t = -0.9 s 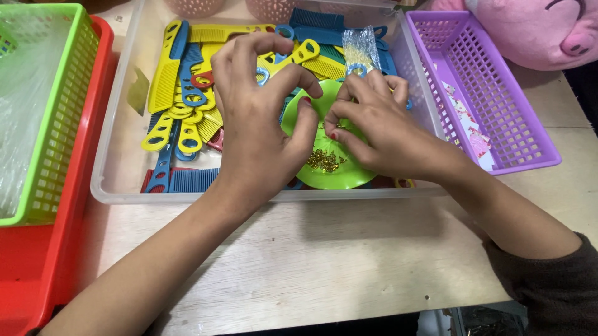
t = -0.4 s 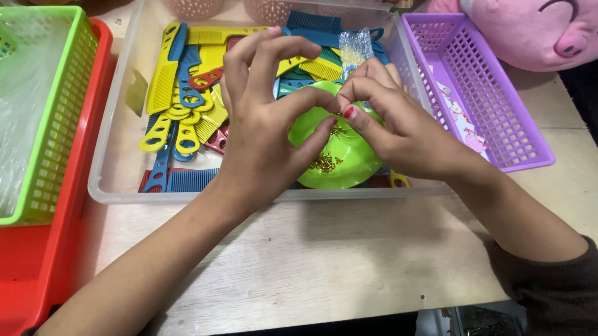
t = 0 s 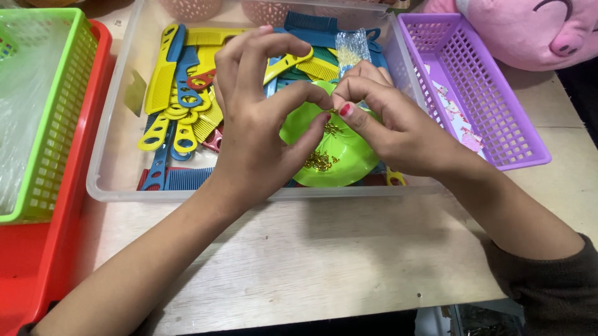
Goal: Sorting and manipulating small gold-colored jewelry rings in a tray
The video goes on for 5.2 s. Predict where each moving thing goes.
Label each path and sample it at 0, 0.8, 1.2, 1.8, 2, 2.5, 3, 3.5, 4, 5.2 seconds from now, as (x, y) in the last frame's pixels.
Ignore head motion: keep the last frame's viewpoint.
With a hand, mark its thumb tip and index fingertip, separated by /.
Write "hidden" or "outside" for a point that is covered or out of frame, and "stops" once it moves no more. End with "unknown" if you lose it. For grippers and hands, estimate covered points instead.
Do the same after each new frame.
small gold jewelry ring: (333, 110) hidden hidden (328, 126) (327, 129) (339, 130) (337, 112) (338, 122) (323, 125) (345, 123)
left hand: (322, 103)/(323, 105) (333, 118)/(330, 118) (325, 110)/(326, 119) (323, 125)/(320, 128) (322, 120)/(321, 126) (326, 134)/(328, 144) (338, 112)/(330, 104) (336, 119)/(330, 121) (338, 130)/(335, 132) (341, 116)/(339, 115)
right hand: (338, 107)/(335, 117) (337, 120)/(330, 139) (338, 122)/(340, 133) (338, 112)/(345, 115) (343, 104)/(341, 117) (335, 134)/(342, 135) (340, 111)/(336, 115) (344, 114)/(344, 127) (341, 122)/(332, 123) (351, 119)/(355, 131)

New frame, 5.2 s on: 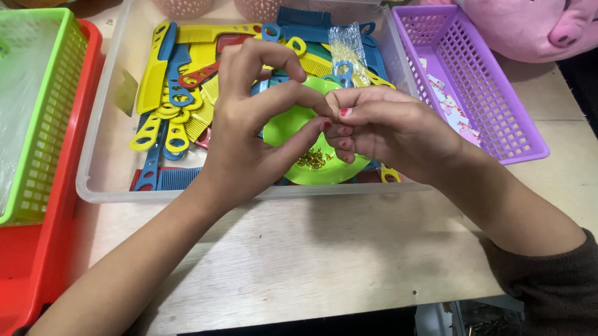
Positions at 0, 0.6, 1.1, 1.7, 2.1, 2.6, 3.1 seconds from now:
small gold jewelry ring: (334, 119) hidden hidden hidden (331, 133) hidden hidden
left hand: (329, 112)/(327, 111) (319, 115)/(319, 115) (335, 121)/(332, 113) (338, 118)/(338, 121) (330, 121)/(332, 121) (284, 88)/(281, 54) (282, 93)/(287, 69)
right hand: (340, 115)/(345, 127) (327, 115)/(332, 133) (333, 117)/(334, 135) (335, 120)/(335, 131) (332, 126)/(345, 135) (329, 115)/(333, 107) (323, 113)/(327, 101)

